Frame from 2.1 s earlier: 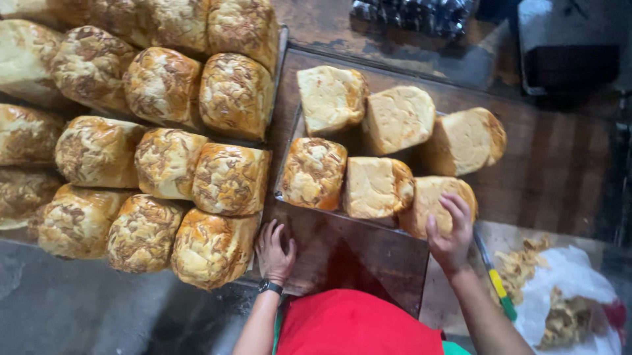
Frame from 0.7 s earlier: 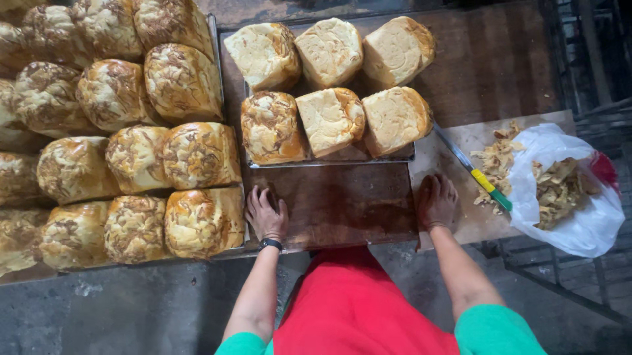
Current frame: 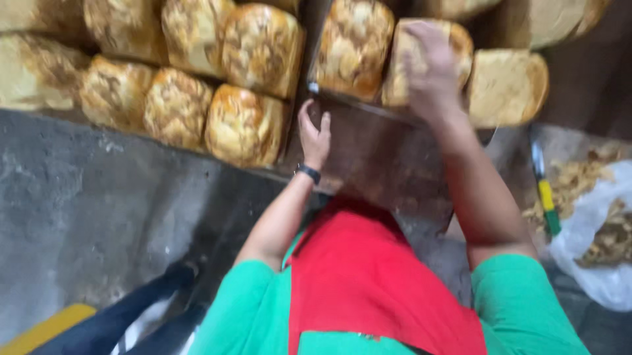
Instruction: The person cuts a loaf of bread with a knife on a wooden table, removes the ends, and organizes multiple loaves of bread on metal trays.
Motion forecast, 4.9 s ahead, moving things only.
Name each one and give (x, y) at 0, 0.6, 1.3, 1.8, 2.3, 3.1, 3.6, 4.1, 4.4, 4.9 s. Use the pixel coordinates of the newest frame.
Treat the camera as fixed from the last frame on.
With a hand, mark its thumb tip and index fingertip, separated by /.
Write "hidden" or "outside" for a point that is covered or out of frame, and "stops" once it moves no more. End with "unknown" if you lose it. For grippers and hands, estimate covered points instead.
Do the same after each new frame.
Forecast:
bread loaf with flaky golden top: (354, 46) (323, 97) (342, 177) (400, 198) (401, 210) (477, 229) (482, 235) (485, 238) (484, 235) (497, 224)
knife with yellow and green handle: (544, 187) (544, 187) (576, 224) (529, 192) (478, 257) (518, 246) (515, 257) (515, 244) (541, 270) (499, 242)
left hand: (325, 115)/(310, 102) (284, 126)/(308, 111) (339, 174)/(368, 175) (384, 196)/(408, 195) (382, 203)/(404, 204) (456, 208)/(459, 196) (468, 220)/(471, 204) (468, 226)/(473, 211) (467, 224)/(470, 208) (474, 249)/(473, 201)
right hand: (408, 58)/(410, 41) (315, 97)/(323, 82) (559, 238)/(569, 224) (533, 210)/(550, 203) (491, 271)/(494, 270) (526, 276)/(527, 273) (529, 286)/(536, 272) (530, 279)/(539, 266) (543, 300)/(550, 291) (519, 275)/(527, 267)

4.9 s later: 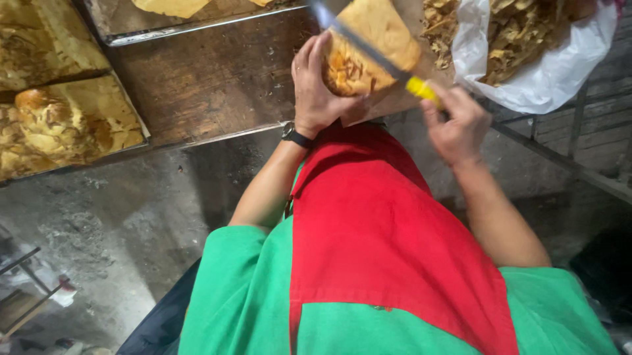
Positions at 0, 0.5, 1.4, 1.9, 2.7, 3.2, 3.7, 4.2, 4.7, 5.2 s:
bread loaf with flaky golden top: (368, 47) (377, 42) (383, 48) (377, 35) (371, 34) (389, 46) (361, 21) stops
knife with yellow and green handle: (393, 70) (428, 79) (462, 58) outside outside (481, 8) (393, 9) (395, 2) (438, 22) (468, 37)
left hand: (365, 95)/(324, 34) (369, 85)/(331, 26) (365, 112)/(321, 39) (360, 94)/(324, 27) (358, 92)/(322, 25) (341, 67)/(332, 36) (309, 27)/(301, 2) (336, 4)/outside (335, 6)/outside (336, 11)/outside
right hand: (425, 99)/(432, 83) (458, 108)/(468, 93) (459, 74)/(455, 74) (431, 17)/(434, 11) (500, 19)/(506, 5) (456, 29)/(449, 21) (423, 44)/(431, 23) (432, 39)/(441, 17) (452, 50)/(464, 31) (470, 65)/(480, 52)

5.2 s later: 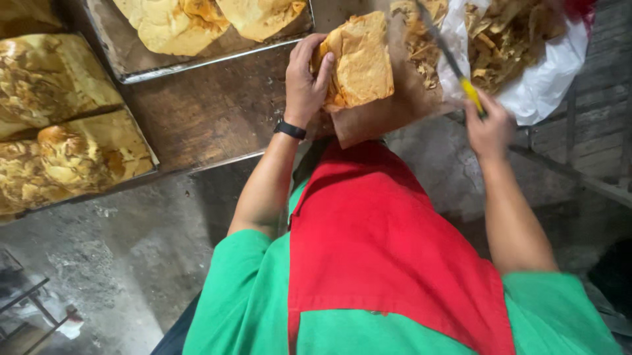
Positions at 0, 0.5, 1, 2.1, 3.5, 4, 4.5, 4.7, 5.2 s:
bread loaf with flaky golden top: (357, 61) (356, 42) (360, 41) (364, 45) (355, 97) (309, 110) (91, 8) outside outside
knife with yellow and green handle: (456, 69) (371, 60) (386, 65) (449, 109) outside stops
left hand: (330, 54)/(321, 34) (355, 73)/(314, 19) (355, 72)/(316, 17) (356, 75)/(319, 20) (355, 139)/(294, 107) (276, 133)/(281, 101) (110, 47)/(130, 19) (112, 1)/outside outside
right hand: (460, 94)/(469, 82) (401, 94)/(410, 81) (426, 104)/(436, 92) (449, 140)/(455, 134) (465, 34)/(458, 5) (369, 117)/(338, 73) (165, 16)/outside outside outside

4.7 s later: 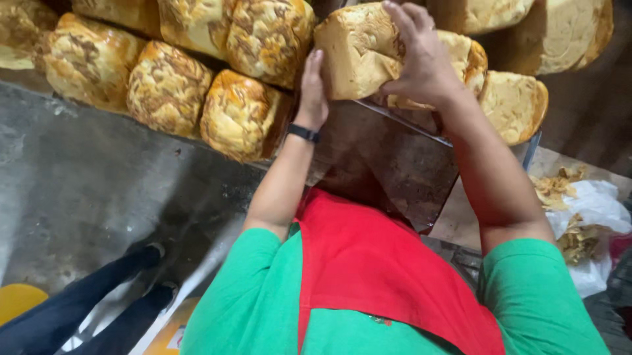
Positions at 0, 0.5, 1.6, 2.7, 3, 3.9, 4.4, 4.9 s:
bread loaf with flaky golden top: (359, 51) (367, 40) (368, 55) stops
pale trimmed bread loaf: (482, 14) (482, 14) (482, 14) outside (519, 0) outside outside outside
trimmed bread loaf with orange crust: (565, 35) (565, 35) (557, 57) (540, 49) (542, 50) (556, 33) stops
left hand: (318, 54)/(323, 46) (338, 41)/(332, 24) unknown
right hand: (382, 92)/(389, 4) (381, 63)/(382, 3) (582, 53)/(608, 16) (590, 52)/(548, 56) (611, 36)/(622, 28) (484, 29)/outside (412, 6)/outside (479, 10)/outside

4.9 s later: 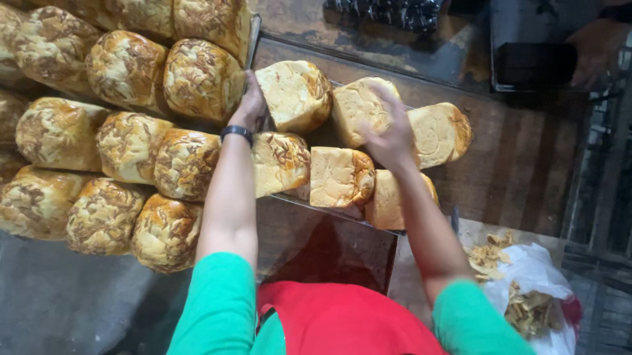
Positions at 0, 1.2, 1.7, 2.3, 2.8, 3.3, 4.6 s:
pale trimmed bread loaf: (292, 95) (306, 76) stops
metal tray of six golden loaves: (117, 183) (117, 183) (117, 183) (117, 183) (117, 183) (142, 178) (138, 187)
left hand: (247, 69)/(267, 83) (277, 196)/(265, 186) (268, 244)/(269, 220) (87, 259)/(79, 251) (96, 207)/(97, 205) (123, 207)/(125, 205) (121, 233)/(121, 236)
right hand: (367, 124)/(380, 89) (420, 212)/(426, 194) (416, 219)/(425, 210) (290, 230)/(288, 219) (261, 227)/(264, 210) (250, 226)/(260, 212) (342, 201)/(342, 195)

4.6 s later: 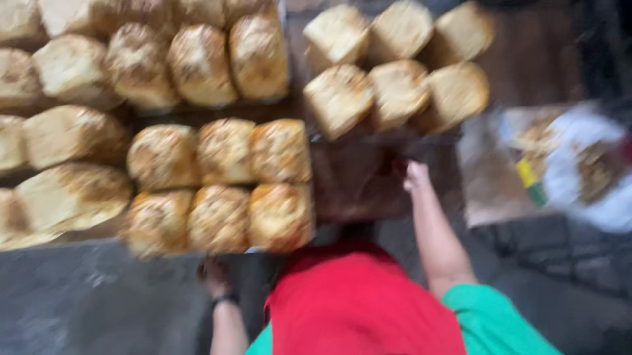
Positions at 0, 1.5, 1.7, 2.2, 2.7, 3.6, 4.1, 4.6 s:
metal tray of six golden loaves: (222, 187) (212, 200) (212, 182) (221, 190) (221, 189) (225, 178) (221, 175) (213, 171)
metal tray of six golden loaves: (197, 39) (197, 39) (197, 39) (197, 39) (184, 68) (201, 79) (191, 64) (191, 64)
left hand: (205, 251)/(205, 254) (249, 251)/(246, 253) (247, 248)/(241, 246) (253, 248)/(231, 254) (255, 246)/(239, 246) (261, 236)/(233, 244) (260, 237)/(235, 239) (299, 244)/(295, 236)
right hand: (401, 153)/(397, 149) (411, 134)/(404, 132) (352, 125)/(345, 121) (285, 93)/(288, 80) (279, 91)/(274, 75) (288, 111)/(284, 93) (308, 109)/(300, 97) (416, 134)/(412, 128)

